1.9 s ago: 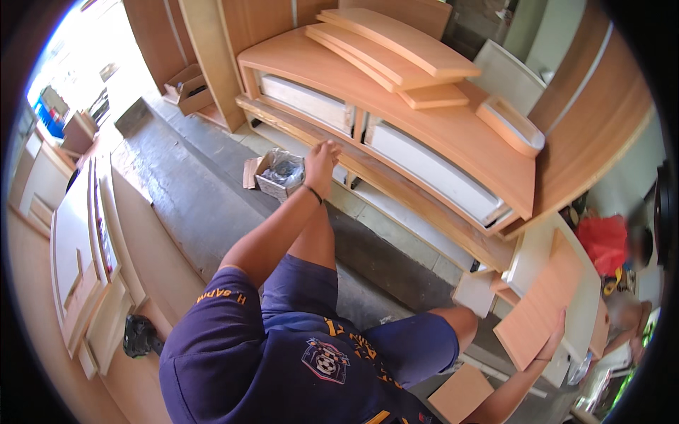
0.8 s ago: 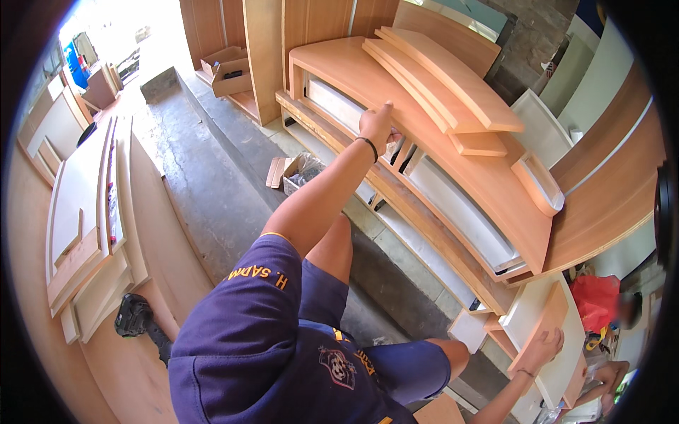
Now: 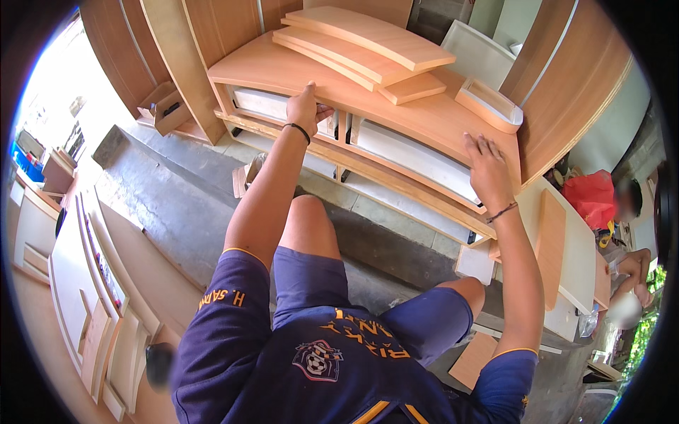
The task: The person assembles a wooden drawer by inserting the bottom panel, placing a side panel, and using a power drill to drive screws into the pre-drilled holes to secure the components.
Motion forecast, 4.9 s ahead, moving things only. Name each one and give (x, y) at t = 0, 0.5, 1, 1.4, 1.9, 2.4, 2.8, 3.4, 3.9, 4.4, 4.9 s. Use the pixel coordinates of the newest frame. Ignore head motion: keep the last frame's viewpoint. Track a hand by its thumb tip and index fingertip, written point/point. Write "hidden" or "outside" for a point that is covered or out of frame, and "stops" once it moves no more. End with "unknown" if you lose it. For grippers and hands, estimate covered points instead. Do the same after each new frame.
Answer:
wood-veneer two-drawer cabinet: (377, 108) (365, 107) (358, 107) (353, 104) stops
white wooden drawer: (276, 107) (276, 107) (276, 107) (276, 107) (277, 112) (267, 121) (259, 121) (266, 119) (267, 113) (242, 141) (250, 136)
left hand: (312, 82)/(320, 91) (313, 86)/(320, 96) (312, 87)/(319, 98) (287, 115)/(281, 101) (319, 134)/(304, 97) (307, 122)/(291, 116) (300, 134)/(285, 116) (311, 138)/(289, 118) (314, 131)/(295, 111) (241, 165)/(245, 170) (249, 152)/(251, 159)
right hand: (480, 158)/(469, 135) (486, 169)/(473, 139) (487, 174)/(475, 140) stops

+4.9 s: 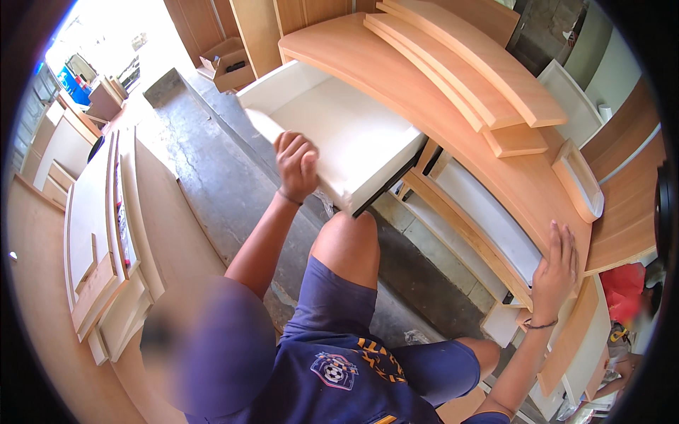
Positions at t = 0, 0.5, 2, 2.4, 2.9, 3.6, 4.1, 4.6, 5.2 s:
white wooden drawer: (324, 136) (343, 117) (360, 107) (352, 111) stops
left hand: (316, 149)/(315, 156) (361, 121)/(356, 128) (388, 138)/(372, 95) (330, 210)/(319, 163) (255, 340)/(243, 323) (228, 359)/(195, 319) (243, 375)/(215, 335) (247, 375)/(220, 337) (252, 377)/(227, 340)
right hand: (553, 256)/(554, 221) (554, 253)/(556, 220) (551, 253)/(554, 220) (547, 248)/(550, 217) (547, 244)/(546, 214) (556, 249)/(553, 216) (560, 264)/(561, 223) (554, 266)/(558, 226) (536, 274)/(550, 227)

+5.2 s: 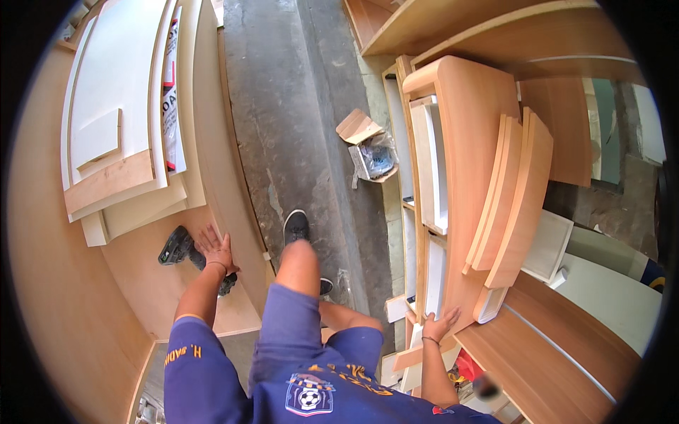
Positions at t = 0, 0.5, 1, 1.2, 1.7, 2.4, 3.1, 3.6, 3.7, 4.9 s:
open cardboard box with plastic bag of hardware: (375, 158) (375, 158) (378, 158) (374, 161) (329, 267) (209, 334) (200, 318) (184, 313) stops
left hand: (240, 272)/(226, 233) (241, 268)/(229, 238) (240, 256)/(224, 236) (249, 260)/(228, 242) (324, 310)/(305, 305) (222, 340)/(221, 328) (209, 324)/(208, 315) (240, 328)/(231, 321) (282, 359)/(267, 353) outside
right hand: (433, 313)/(457, 302) (376, 202)/(373, 205) (378, 176)/(377, 173) (380, 180)/(381, 174) (361, 266)/(355, 254) (414, 261)/(419, 258) (415, 288)/(423, 287) (397, 319)/(402, 317) (391, 318)/(400, 316) (264, 323)/(261, 311)

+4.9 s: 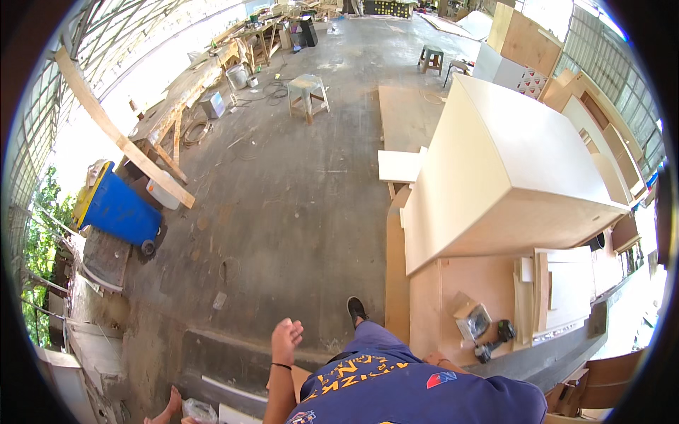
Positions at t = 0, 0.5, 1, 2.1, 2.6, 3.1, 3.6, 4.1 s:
left hand: (288, 323)/(291, 319) (286, 300)/(285, 300) (266, 140)/(267, 142) (333, 66)/(331, 70) (324, 77)/(322, 78) (355, 46)/(354, 48) (375, 41)/(374, 42) (397, 33)/(396, 34)
right hand: (420, 362)/(424, 360) (351, 203)/(358, 207) (381, 215)/(384, 218) (385, 108)/(385, 110) (386, 62)/(386, 64) (395, 63)/(395, 65) (414, 50)/(414, 51) (427, 44)/(427, 44)

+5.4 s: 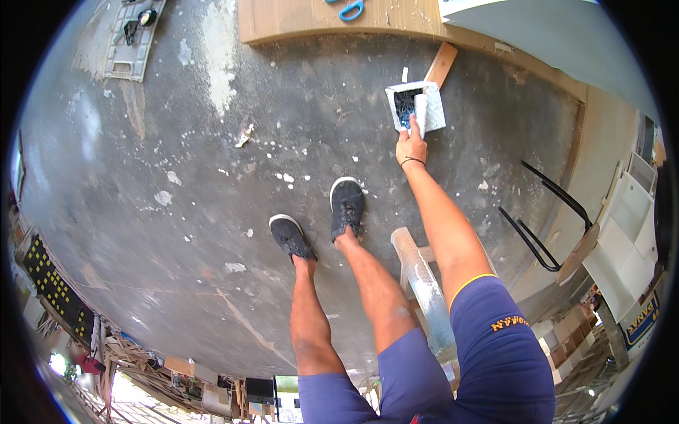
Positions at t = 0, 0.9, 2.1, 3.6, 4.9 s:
small white box of screws: (415, 108) (441, 238) outside (514, 386) (573, 344)
left hand: (293, 240)/(296, 238) (310, 274)/(316, 267) (462, 406)/(457, 399) (514, 372)/(512, 366) (570, 328)/(569, 325)
right hand: (397, 130)/(410, 113) (418, 252)/(417, 249) outside (502, 378)/(502, 376) (565, 339)/(565, 338)

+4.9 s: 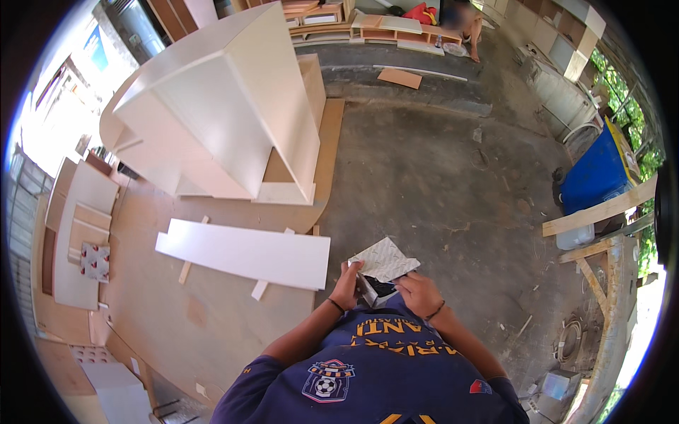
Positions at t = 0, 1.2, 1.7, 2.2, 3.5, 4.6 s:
small white box of screws: (379, 272) (374, 66) (352, 48) (295, 80) (283, 78) (283, 78)
small bunch of silver screws: hidden (391, 59) (379, 33) (361, 22) (326, 18) (288, 23)
left hand: (361, 263)/(360, 265) (358, 74)/(365, 79) (338, 58)/(345, 62) (288, 93)/(289, 97) (319, 20)/(324, 19) (286, 30)/(288, 28)
right hand: (400, 287)/(397, 283) (394, 58)/(391, 58) (381, 32)/(379, 31) (363, 21)/(361, 20) (329, 17)/(327, 18) (286, 17)/(285, 18)

